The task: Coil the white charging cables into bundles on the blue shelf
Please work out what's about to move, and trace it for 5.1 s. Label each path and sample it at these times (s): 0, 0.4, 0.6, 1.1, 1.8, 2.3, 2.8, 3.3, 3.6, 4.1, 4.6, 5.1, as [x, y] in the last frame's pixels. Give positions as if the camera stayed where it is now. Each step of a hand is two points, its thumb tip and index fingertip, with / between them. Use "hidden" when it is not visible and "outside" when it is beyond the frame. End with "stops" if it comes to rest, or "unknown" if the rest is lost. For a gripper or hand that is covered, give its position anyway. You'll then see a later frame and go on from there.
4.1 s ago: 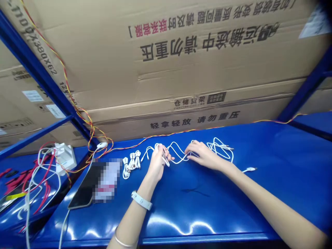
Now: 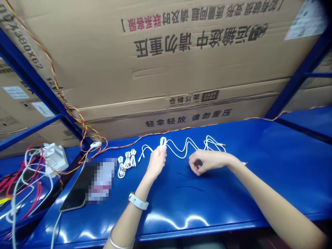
white charging cable: [163, 144] [166, 145] [168, 146] [172, 147] [183, 153] [177, 148] [176, 149] [179, 155] [176, 158] [186, 161] [188, 159] [170, 144]
black twist tie: [195, 172] [195, 163] [184, 150] [176, 154] [177, 154] [178, 155] [176, 154] hidden hidden hidden hidden hidden
right hand: [199, 174]/[198, 176] [197, 163]/[197, 164] [185, 150]/[185, 151] [176, 154]/[177, 154] [184, 150]/[177, 142] [181, 152]/[178, 156] [179, 154]/[176, 156] [178, 161]/[176, 161] [178, 160]/[177, 162] [179, 158]/[182, 152] [179, 156]/[177, 150] [182, 144]/[179, 147]

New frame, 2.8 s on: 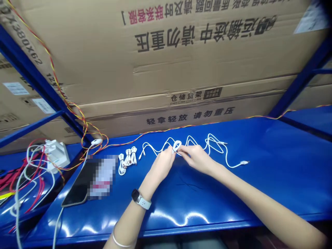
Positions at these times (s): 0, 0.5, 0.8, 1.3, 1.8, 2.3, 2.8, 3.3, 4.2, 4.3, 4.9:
white charging cable: [177, 147] [179, 152] [177, 156] [187, 159] [189, 157] [171, 142] [139, 141] [139, 149] stops
white charging cable: [206, 145] [206, 145] [206, 145] [206, 145] [206, 145] [206, 145] [206, 145] [182, 138] [159, 141] [162, 142] [162, 144]
left hand: [176, 153]/[176, 154] [175, 157]/[174, 159] [178, 159]/[174, 159] [182, 158]/[180, 158] [182, 157]/[183, 157] [170, 146]/[168, 142] [140, 143]/[139, 143] [142, 147]/[137, 145] [161, 139]/[163, 140] [167, 142]/[168, 141] [170, 144]/[166, 145]
right hand: [180, 152]/[177, 154] [179, 159]/[176, 159] [178, 158]/[177, 160] [180, 155]/[183, 150] [180, 154]/[178, 148] [183, 142]/[180, 145] [181, 152]/[178, 148] [181, 154]/[182, 154] [179, 151]/[179, 154] [177, 154]/[177, 156] [182, 147]/[183, 150]

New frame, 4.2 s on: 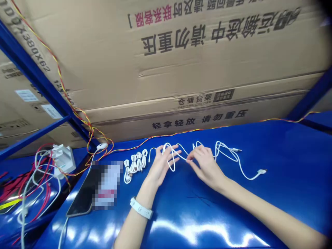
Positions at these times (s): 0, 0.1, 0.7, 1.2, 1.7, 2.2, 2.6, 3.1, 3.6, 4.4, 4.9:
white charging cable: [173, 158] [175, 159] [172, 158] [184, 162] [173, 160] [187, 163] [171, 158] [165, 156] [170, 156] [187, 163] [190, 166]
left hand: [169, 147]/[171, 147] [176, 150]/[176, 148] [179, 152]/[174, 152] [189, 160]/[192, 159] [174, 152]/[179, 150] [197, 164]/[197, 162] [174, 149]/[175, 151] [163, 145]/[163, 149] [173, 147]/[177, 151] [195, 169]/[195, 170] [197, 168]/[197, 171]
right hand: [189, 159]/[189, 162] [187, 163]/[186, 165] [191, 154]/[193, 158] [191, 156]/[186, 154] [199, 156]/[199, 158] [190, 161]/[191, 159] [187, 181]/[192, 176] [180, 203]/[183, 188] [192, 158]/[188, 161] [191, 158]/[190, 160] [189, 159]/[192, 165]

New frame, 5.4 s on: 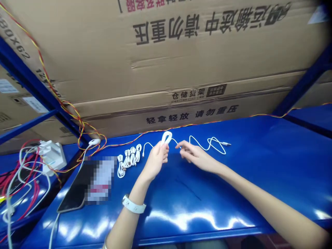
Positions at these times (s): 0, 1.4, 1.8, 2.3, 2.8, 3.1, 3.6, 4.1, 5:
white charging cable: [167, 139] [176, 146] [194, 163] [181, 147] [182, 148] [183, 151] [181, 152] [180, 162] [190, 163]
left hand: [169, 144]/[169, 150] [178, 148]/[178, 155] [193, 165]/[189, 173] [180, 149]/[179, 157] [179, 154]/[179, 158] [179, 157]/[180, 160] [176, 157]/[175, 158] [185, 162]/[186, 163] [183, 162]/[182, 161]
right hand: [180, 153]/[175, 152] [180, 152]/[180, 155] [182, 154]/[173, 150] [185, 151]/[182, 157] [183, 156]/[184, 160] [183, 157]/[185, 166] [181, 158]/[184, 163] [180, 157]/[183, 157] [185, 157]/[181, 152]

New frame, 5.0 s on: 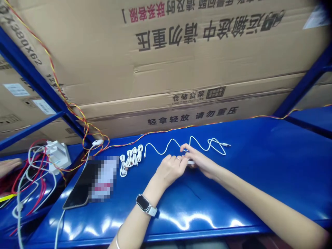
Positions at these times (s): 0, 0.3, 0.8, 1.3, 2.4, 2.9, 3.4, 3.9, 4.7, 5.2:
white charging cable: [190, 163] [186, 157] [148, 139] [143, 146] hidden [144, 153] stops
white charging cable: [190, 140] [190, 140] [190, 140] [189, 147] [179, 143] [168, 153] [167, 156] [180, 156] [164, 153] [179, 160]
left hand: [184, 162]/[183, 161] [181, 157]/[180, 156] [148, 141]/[146, 141] [145, 148]/[141, 150] [155, 143]/[153, 145] [173, 148]/[169, 142] [161, 140]/[163, 139] [186, 156]/[185, 153] [160, 140]/[160, 139] [186, 157]/[186, 151]
right hand: [185, 157]/[182, 152] [180, 148]/[183, 151] [177, 163]/[169, 158] [192, 148]/[190, 147] [188, 147]/[188, 149] [177, 161]/[178, 162] [186, 149]/[186, 151] [181, 151]/[180, 148] [186, 149]/[186, 152] [182, 149]/[179, 148]

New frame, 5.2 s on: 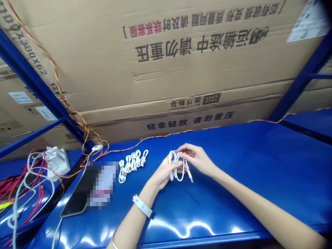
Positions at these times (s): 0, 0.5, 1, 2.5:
white charging cable: [177, 165] [177, 168] [178, 158] [177, 150]
left hand: [184, 161]/[184, 156] [188, 170]/[185, 171] [182, 161]/[182, 171] [174, 160]/[172, 156]
right hand: [180, 154]/[178, 153] [179, 157]/[180, 157] [181, 156]/[182, 159] [179, 159]/[178, 153]

